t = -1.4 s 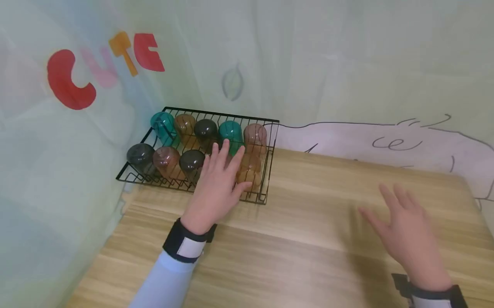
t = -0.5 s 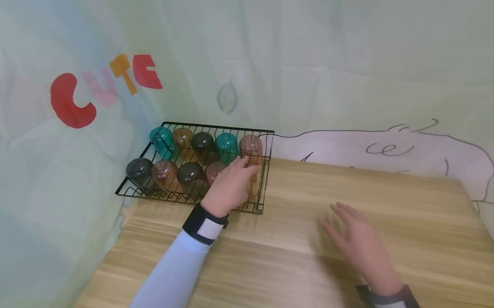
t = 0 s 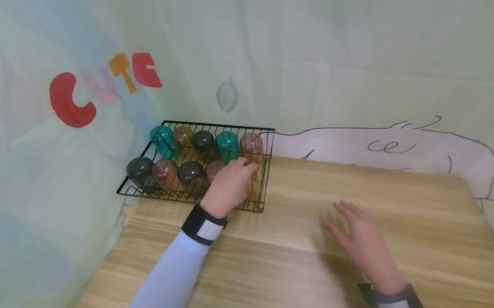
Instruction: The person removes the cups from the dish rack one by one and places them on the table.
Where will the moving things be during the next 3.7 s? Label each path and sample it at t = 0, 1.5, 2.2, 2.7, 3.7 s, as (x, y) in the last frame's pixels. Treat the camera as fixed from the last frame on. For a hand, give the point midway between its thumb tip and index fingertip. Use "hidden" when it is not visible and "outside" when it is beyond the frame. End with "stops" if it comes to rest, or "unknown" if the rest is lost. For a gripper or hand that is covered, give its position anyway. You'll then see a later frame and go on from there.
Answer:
amber translucent cup: (252, 186) (305, 179) (305, 182) (307, 184) (397, 171)
left hand: (243, 175) (289, 183) (292, 187) (292, 190) (250, 169)
right hand: (318, 211) (308, 187) (306, 179) (301, 182) (390, 168)

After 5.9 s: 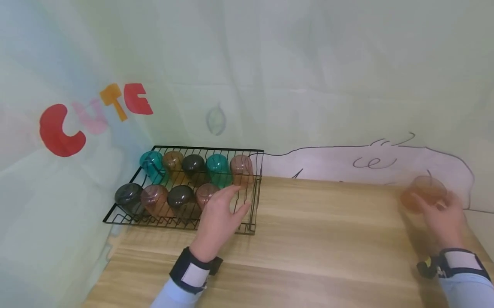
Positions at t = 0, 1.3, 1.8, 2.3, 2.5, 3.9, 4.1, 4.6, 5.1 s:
pink translucent cup: (205, 196) (205, 196) (221, 207) (222, 186) (225, 183) (288, 197) (288, 201) (294, 205) (298, 206)
left hand: (235, 192) (212, 197) (218, 196) (220, 182) (223, 179) (276, 198) (280, 200) (285, 204) (288, 208)
right hand: (423, 193) (327, 207) (319, 210) (315, 211) (315, 209) (296, 201) (296, 200) (295, 199) (292, 202)

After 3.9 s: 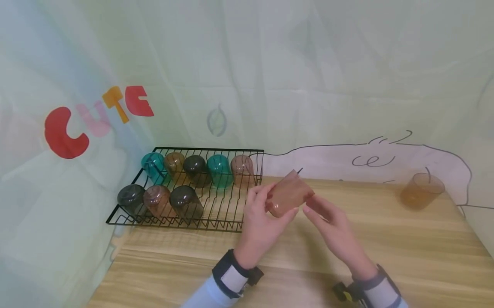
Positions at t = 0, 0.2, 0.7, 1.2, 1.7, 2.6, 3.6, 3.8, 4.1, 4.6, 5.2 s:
pink translucent cup: (289, 193) (289, 197) (295, 201) (299, 203) (300, 203) (362, 180) (391, 188) stops
left hand: (277, 196) (281, 199) (286, 202) (289, 206) (286, 206) (252, 191) (245, 191) (245, 192) (244, 193) (233, 190) (205, 184)
right hand: (297, 199) (296, 198) (295, 197) (293, 200) (294, 199) (355, 177) (383, 183) stops

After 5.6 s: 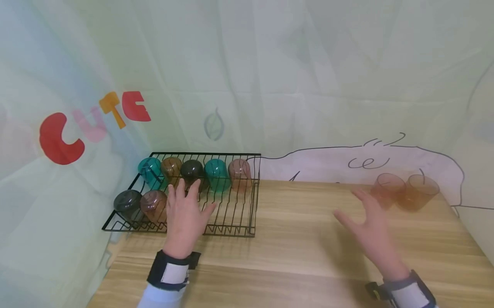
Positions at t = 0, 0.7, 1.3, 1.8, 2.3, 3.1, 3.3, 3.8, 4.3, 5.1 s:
dark gray translucent cup: (185, 202) (186, 198) (210, 200) (225, 202) (238, 190) (282, 194) (289, 195) (293, 196) stops
left hand: (199, 191) (196, 196) (209, 196) (218, 193) (231, 188) (270, 196) (274, 199) (279, 199) (282, 201) (283, 200)
right hand: (335, 198) (311, 214) (309, 214) (307, 212) (306, 211) (294, 207) (292, 204) (295, 200) (297, 197) (292, 193)

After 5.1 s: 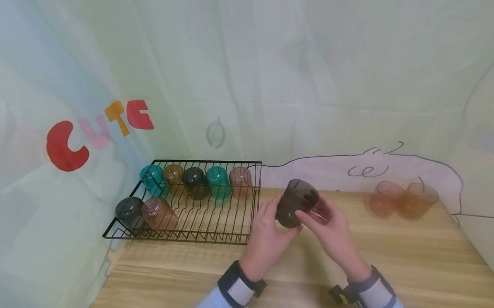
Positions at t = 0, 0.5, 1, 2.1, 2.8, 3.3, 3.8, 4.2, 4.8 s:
dark gray translucent cup: (296, 203) (298, 204) (298, 205) (335, 193) (356, 198) stops
left hand: (283, 208) (286, 210) (286, 211) (261, 202) (253, 201) (251, 202) (248, 201) (229, 197) (181, 193)
right hand: (292, 201) (291, 203) (291, 204) (327, 192) (349, 195) (352, 196) (350, 196) (353, 197) (352, 192)

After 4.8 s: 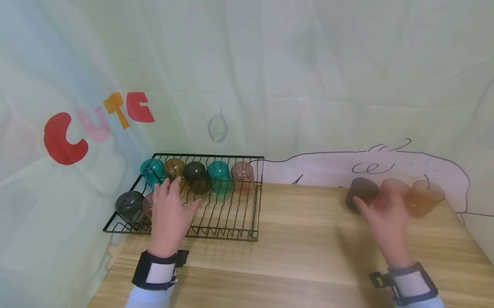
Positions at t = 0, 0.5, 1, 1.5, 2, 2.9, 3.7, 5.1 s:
pink translucent cup: (148, 206) (155, 207) (160, 208) (165, 209) (178, 203) (205, 189) (248, 183) (301, 198)
left hand: (182, 188) (169, 190) (165, 193) (164, 195) (170, 196) (196, 184) (236, 187) (286, 200)
right hand: (357, 189) (321, 205) (308, 215) (307, 215) (308, 213) (311, 208) (309, 204) (303, 199)

